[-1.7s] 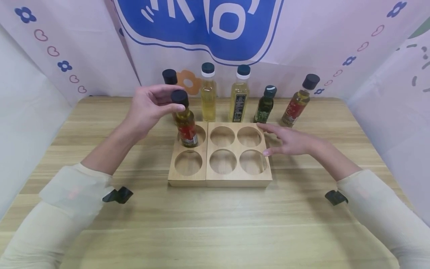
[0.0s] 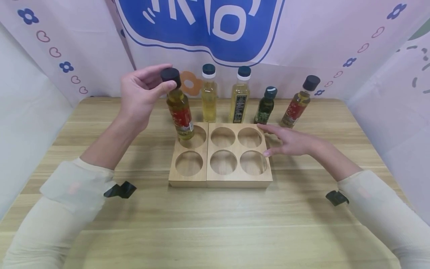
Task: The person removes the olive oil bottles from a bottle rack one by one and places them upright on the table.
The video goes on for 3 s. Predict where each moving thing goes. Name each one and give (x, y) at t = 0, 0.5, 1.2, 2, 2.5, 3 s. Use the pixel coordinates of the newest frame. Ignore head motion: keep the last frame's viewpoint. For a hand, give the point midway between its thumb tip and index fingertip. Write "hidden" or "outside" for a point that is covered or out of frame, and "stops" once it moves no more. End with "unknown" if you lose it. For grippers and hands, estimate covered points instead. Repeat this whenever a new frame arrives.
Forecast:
red-labeled olive oil bottle with black cap: (179, 108) (171, 105) (157, 103) (153, 103) stops
left hand: (170, 73) (158, 68) (143, 65) (137, 70) (136, 72) (138, 73)

